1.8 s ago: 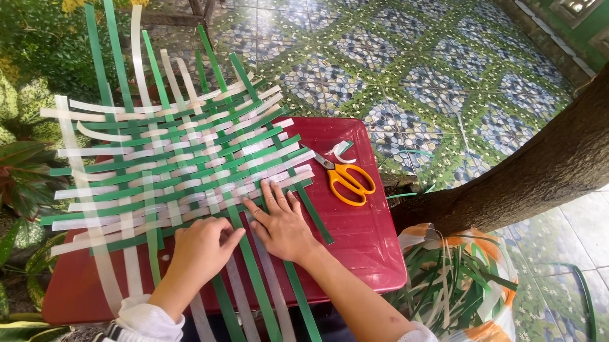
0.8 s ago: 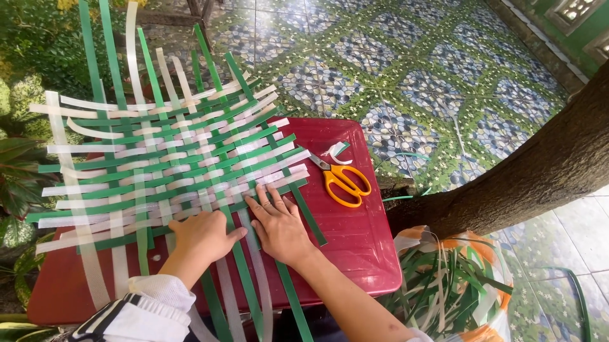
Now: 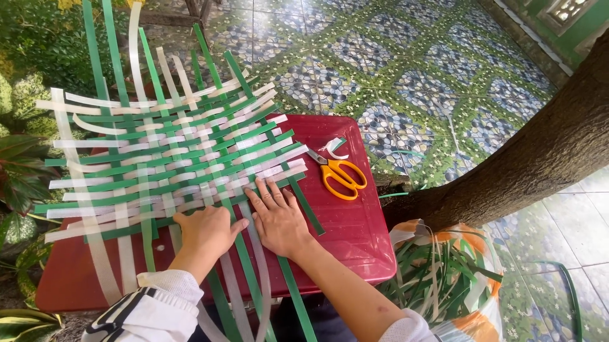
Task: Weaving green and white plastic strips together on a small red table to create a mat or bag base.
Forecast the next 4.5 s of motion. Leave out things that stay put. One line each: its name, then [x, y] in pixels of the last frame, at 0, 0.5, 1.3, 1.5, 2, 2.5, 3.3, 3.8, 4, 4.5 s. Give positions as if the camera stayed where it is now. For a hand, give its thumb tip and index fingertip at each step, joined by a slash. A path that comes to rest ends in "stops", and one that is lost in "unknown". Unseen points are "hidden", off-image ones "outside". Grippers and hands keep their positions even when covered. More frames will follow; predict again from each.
green and white woven strip mat: [171, 161] [171, 156] [172, 151] [168, 152] [171, 151] [165, 142] [154, 134] [166, 135] [171, 126] [151, 131]
left hand: [243, 223]/[224, 236] [244, 226]/[225, 233] [218, 166]/[228, 156] [213, 161]/[231, 154] [241, 247]/[222, 202] [223, 254]/[213, 203] [208, 251]/[207, 199] [218, 261]/[218, 215] [221, 248]/[220, 212] [219, 185]/[207, 173]
right hand: [255, 215]/[246, 189] [259, 217]/[254, 187] [260, 219]/[253, 188] [261, 219]/[253, 188] [256, 215]/[250, 188] [266, 242]/[282, 210] [257, 285]/[262, 249] [260, 200]/[266, 187] [260, 193]/[261, 179] [260, 206]/[260, 186]

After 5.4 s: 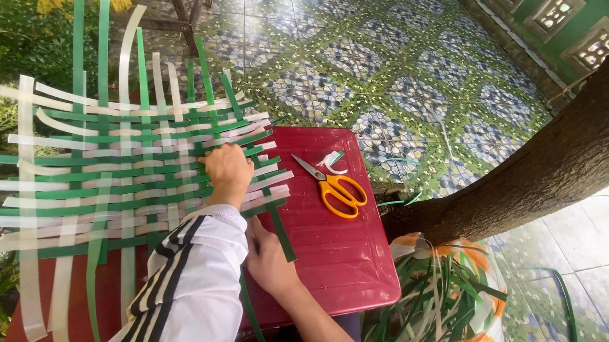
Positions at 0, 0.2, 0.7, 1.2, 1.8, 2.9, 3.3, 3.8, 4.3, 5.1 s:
green and white woven strip mat: [143, 171] [147, 171] [158, 171] [170, 176] stops
white plastic strip: hidden hidden hidden hidden hidden hidden hidden [443, 294] [384, 296] [309, 322]
left hand: [256, 160]/[234, 170] [255, 160]/[237, 172] [240, 209]/[219, 157] [237, 199]/[211, 160] [235, 197]/[213, 160] [231, 196]/[210, 162] [230, 196]/[210, 163] [231, 196]/[213, 163] [365, 229]/[342, 265] outside
right hand: [250, 236]/[251, 243] [248, 235]/[249, 246] [278, 317]/[269, 297] [492, 329]/[488, 318] [410, 320]/[416, 300] [346, 335]/[347, 339] [419, 296]/[445, 287] [441, 283]/[421, 277] [406, 287]/[372, 287] [420, 277]/[376, 294]

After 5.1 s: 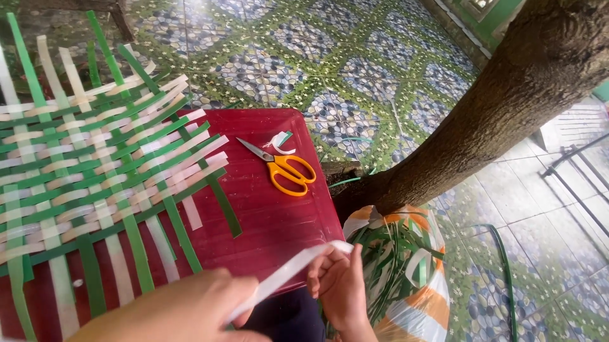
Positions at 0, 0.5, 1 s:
white plastic strip: [249, 300] [201, 264] [194, 275]
left hand: outside/[231, 330] [161, 273]/[179, 263] [248, 277]/[255, 270]
right hand: [359, 244]/[319, 265] [326, 249]/[313, 275] [309, 237]/[291, 267]

